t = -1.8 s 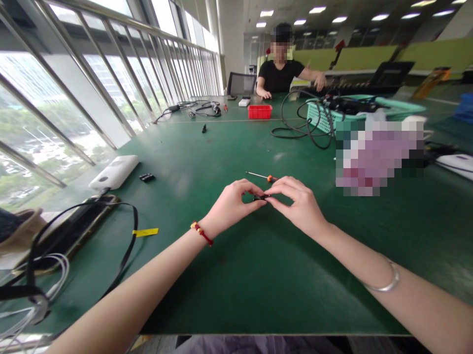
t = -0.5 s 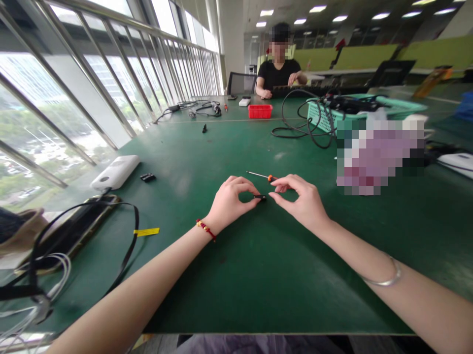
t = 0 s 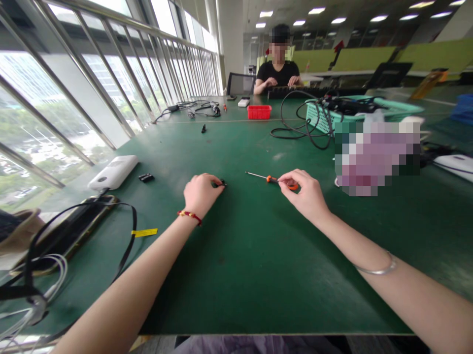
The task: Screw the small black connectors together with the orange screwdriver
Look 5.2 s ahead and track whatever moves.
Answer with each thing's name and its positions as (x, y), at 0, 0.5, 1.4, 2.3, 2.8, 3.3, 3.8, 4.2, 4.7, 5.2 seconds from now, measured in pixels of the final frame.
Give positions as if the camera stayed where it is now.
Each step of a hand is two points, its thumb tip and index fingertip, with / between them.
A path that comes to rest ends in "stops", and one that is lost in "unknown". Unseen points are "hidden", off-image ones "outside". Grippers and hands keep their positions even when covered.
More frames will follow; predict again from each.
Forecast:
orange and black screwdriver: (273, 180) (274, 179) (275, 179) (274, 178) (274, 179) (274, 178) (274, 179) (274, 179) (269, 175) (260, 181)
small black connector: (222, 184) (175, 184) (177, 184) (177, 184) (179, 184) (178, 185) (178, 185) (178, 185) (222, 186) (261, 202)
left hand: (222, 187)/(220, 188) (176, 187)/(171, 186) (174, 179)/(169, 182) (176, 181)/(173, 180) (177, 185)/(175, 183) (173, 180)/(170, 179) (165, 186)/(163, 186) (166, 186)/(162, 186) (227, 187)/(226, 189) (261, 198)/(260, 200)
right hand: (282, 185)/(279, 186) (285, 186)/(282, 184) (285, 186)/(282, 185) (285, 186)/(282, 185) (285, 186)/(282, 185) (285, 186)/(282, 185) (285, 186)/(282, 185) (286, 189)/(281, 182) (280, 188)/(271, 188) (268, 202)/(264, 196)

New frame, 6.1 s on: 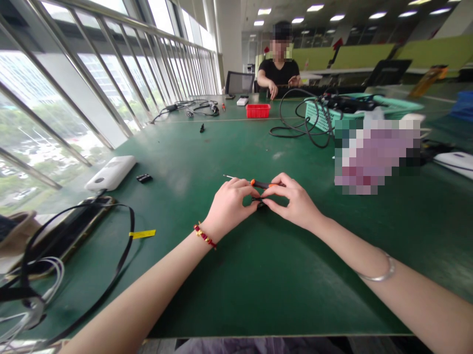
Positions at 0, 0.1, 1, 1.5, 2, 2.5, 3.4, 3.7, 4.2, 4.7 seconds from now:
orange and black screwdriver: (258, 184) (258, 185) (265, 180) (276, 174) (274, 177) (274, 178) (275, 176) (283, 168) (303, 174) (297, 177)
small black connector: (261, 203) (261, 202) (259, 207) (189, 184) (181, 189) (181, 189) (196, 188) (266, 201) (258, 202) (258, 202)
left hand: (257, 202)/(258, 201) (257, 202)/(259, 202) (262, 210)/(264, 210) (195, 186)/(193, 185) (183, 187)/(177, 187) (183, 187)/(178, 190) (200, 192)/(196, 192) (266, 206)/(265, 204) (263, 208)/(260, 202) (261, 207)/(259, 205)
right hand: (266, 201)/(263, 198) (266, 200)/(263, 199) (273, 188)/(268, 192) (281, 184)/(275, 185) (281, 186)/(275, 187) (281, 186)/(274, 188) (281, 186)/(274, 184) (286, 177)/(282, 171) (313, 157)/(314, 163) (303, 163)/(306, 167)

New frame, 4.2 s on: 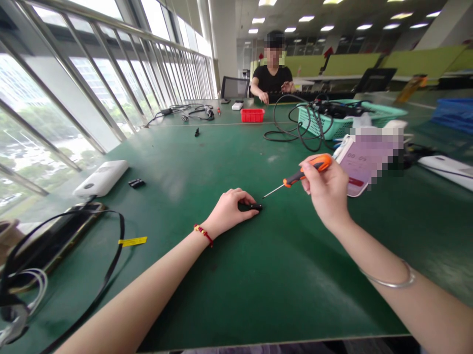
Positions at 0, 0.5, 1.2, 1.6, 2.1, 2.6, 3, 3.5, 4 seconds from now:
orange and black screwdriver: (294, 179) (288, 183) (288, 184) (287, 182) (269, 167) (272, 169) (272, 171) (272, 172) (268, 169)
small black connector: (252, 206) (252, 207) (252, 206) (251, 206) (251, 198) stops
left hand: (257, 212)/(254, 207) (255, 211)/(253, 209) (255, 212)/(253, 210) (255, 211)/(254, 209) (253, 202)/(253, 200) (251, 203)/(253, 201) stops
right hand: (303, 163)/(305, 168) (293, 169)/(297, 173) (294, 169)/(297, 173) (290, 164)/(293, 172) (266, 160)/(270, 154) (271, 152)/(273, 152) (268, 153)/(279, 159) (269, 153)/(280, 161) (266, 154)/(273, 159)

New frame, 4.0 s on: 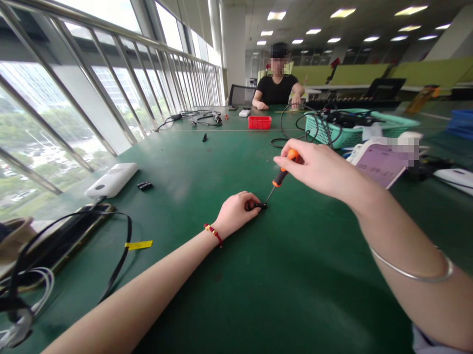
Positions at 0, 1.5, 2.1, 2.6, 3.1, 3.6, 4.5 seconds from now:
right hand: (278, 162)/(284, 168) (276, 166)/(280, 158) (273, 164)/(283, 164) (275, 164)/(282, 163) (275, 166)/(280, 161) (278, 165)/(279, 157) (279, 163)/(280, 153)

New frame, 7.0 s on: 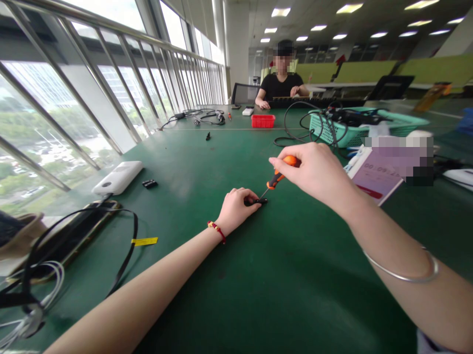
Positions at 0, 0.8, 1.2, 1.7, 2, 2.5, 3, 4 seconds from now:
orange and black screwdriver: (275, 180) (275, 179) (271, 178) (272, 179) (270, 177) (270, 178) (273, 180) (266, 172)
right hand: (271, 161)/(283, 176) (273, 162)/(281, 170) (269, 166)/(275, 164) (272, 166)/(275, 171) (267, 165)/(272, 168) (267, 168)/(270, 161) (264, 165)/(272, 163) (264, 148)/(268, 157)

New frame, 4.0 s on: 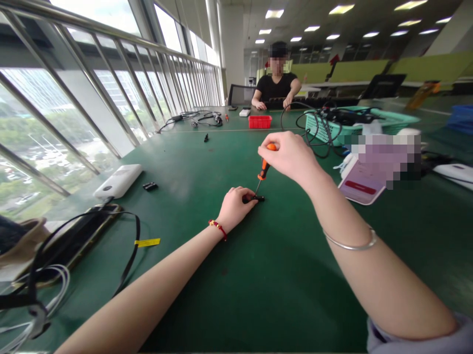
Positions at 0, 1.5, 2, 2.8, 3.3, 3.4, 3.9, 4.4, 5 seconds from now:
right hand: (260, 149)/(265, 157) (257, 160)/(262, 162) (254, 160)/(260, 160) (254, 159)/(260, 161) (255, 151)/(265, 163) (258, 155)/(263, 160) (254, 159)/(262, 160) (253, 153)/(263, 162) (253, 159)/(260, 160)

